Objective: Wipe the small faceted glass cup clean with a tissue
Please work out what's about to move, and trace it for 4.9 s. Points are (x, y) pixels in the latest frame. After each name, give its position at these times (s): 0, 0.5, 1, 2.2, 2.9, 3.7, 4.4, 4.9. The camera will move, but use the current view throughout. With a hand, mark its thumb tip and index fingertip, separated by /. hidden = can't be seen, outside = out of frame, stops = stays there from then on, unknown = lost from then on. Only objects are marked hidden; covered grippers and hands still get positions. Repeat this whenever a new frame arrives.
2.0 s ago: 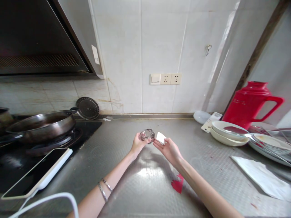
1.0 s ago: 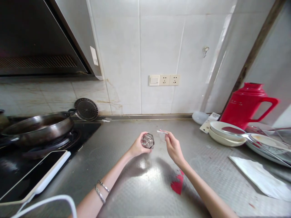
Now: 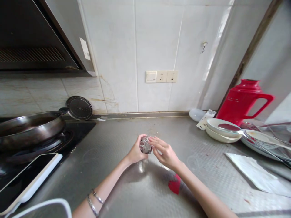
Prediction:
left hand: (148, 157)/(147, 137) (149, 159)/(148, 139) (149, 160)/(149, 139) (155, 156)/(149, 140) (152, 151)/(150, 140) (154, 150)/(152, 142) (156, 150)/(154, 144) (154, 148)/(153, 143)

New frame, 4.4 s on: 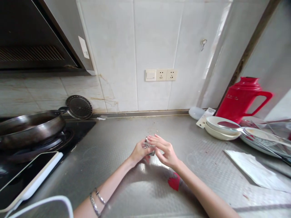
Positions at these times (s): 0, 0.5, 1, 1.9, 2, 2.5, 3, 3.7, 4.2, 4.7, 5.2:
small faceted glass cup: (149, 146) (149, 145) (147, 143) (146, 141) (145, 141) (146, 143) (143, 139) (146, 145) (147, 148) (147, 145) (147, 143)
small folded white tissue: (149, 140) (149, 138) (149, 133) (150, 133) (149, 133) (147, 135) (147, 133) (143, 142) (146, 140) (145, 138) (146, 136)
left hand: (155, 148)/(153, 141) (153, 146)/(153, 141) (149, 141)/(151, 141) (152, 151)/(143, 131) (152, 151)/(143, 131) (154, 154)/(148, 136) (151, 148)/(145, 136) (153, 155)/(150, 138) (155, 157)/(156, 142) (155, 152)/(151, 138) (155, 151)/(151, 140)
right hand: (155, 147)/(147, 142) (156, 146)/(148, 142) (148, 152)/(149, 132) (148, 147)/(148, 132) (149, 149)/(148, 133) (150, 152)/(147, 136) (150, 150)/(147, 135) (149, 154)/(141, 145) (150, 151)/(142, 145) (150, 155)/(146, 137) (151, 150)/(149, 133)

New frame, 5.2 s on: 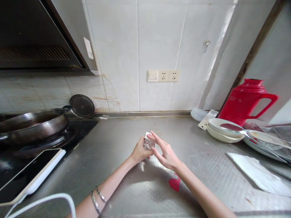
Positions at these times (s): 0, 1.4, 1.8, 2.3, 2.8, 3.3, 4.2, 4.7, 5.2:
left hand: (157, 151)/(152, 140) (157, 150)/(155, 139) (156, 147)/(154, 141) (156, 146)/(153, 142) (155, 143)/(155, 143) (158, 156)/(145, 129) (157, 155)/(152, 138) (158, 157)/(152, 138) unknown
right hand: (153, 150)/(151, 133) (154, 149)/(148, 139) (156, 146)/(149, 138) (158, 142)/(152, 135) (147, 153)/(152, 131) (149, 146)/(152, 130) (153, 145)/(148, 136) (156, 141)/(150, 136) (156, 142)/(150, 136)

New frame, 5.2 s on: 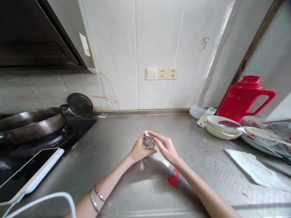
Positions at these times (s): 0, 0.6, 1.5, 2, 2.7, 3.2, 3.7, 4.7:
small faceted glass cup: (149, 143) (149, 143) (145, 138) (145, 139) (148, 140) (147, 139) (147, 143) (149, 145)
right hand: (154, 139)/(148, 134) (155, 144)/(148, 140) (155, 141)/(149, 135) (155, 144)/(148, 134) (147, 150)/(152, 127) (146, 144)/(148, 130) (150, 146)/(145, 138) (154, 143)/(146, 141)

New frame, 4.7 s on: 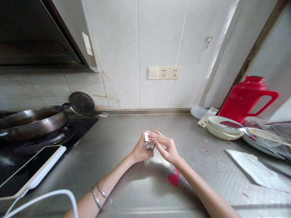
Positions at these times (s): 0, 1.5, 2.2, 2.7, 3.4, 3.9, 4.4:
small faceted glass cup: (150, 144) (150, 145) (148, 139) (147, 141) (147, 139) (148, 140) (146, 136)
small folded white tissue: (147, 137) (147, 139) (149, 130) (146, 136) (148, 132) stops
left hand: (153, 154)/(151, 133) (157, 154)/(155, 136) (157, 146)/(151, 136) (157, 147)/(154, 135) (156, 145)/(153, 134) (156, 145)/(153, 134) (155, 142)/(151, 134)
right hand: (155, 142)/(148, 139) (155, 144)/(147, 141) (156, 140)/(150, 133) (152, 146)/(145, 138) (154, 143)/(147, 135) (153, 147)/(146, 138) (155, 144)/(148, 136)

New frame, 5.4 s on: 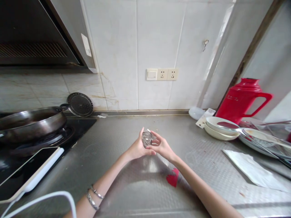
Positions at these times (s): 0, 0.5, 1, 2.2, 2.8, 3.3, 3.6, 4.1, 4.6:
small folded white tissue: (150, 131) (149, 130) (147, 132) (148, 139) (145, 136) (144, 138) (148, 136) (146, 139) (143, 144)
left hand: (156, 154)/(146, 128) (153, 148)/(146, 132) (155, 150)/(148, 134) (155, 153)/(151, 136) (156, 148)/(151, 137) (156, 149)/(152, 137) (155, 146)/(151, 138) (155, 147)/(153, 139) (154, 149)/(152, 141)
right hand: (147, 148)/(149, 130) (148, 143)/(147, 131) (150, 143)/(147, 131) (154, 141)/(148, 139) (152, 144)/(145, 136) (152, 145)/(145, 138) (155, 141)/(147, 138) (153, 145)/(145, 140) (150, 149)/(142, 144)

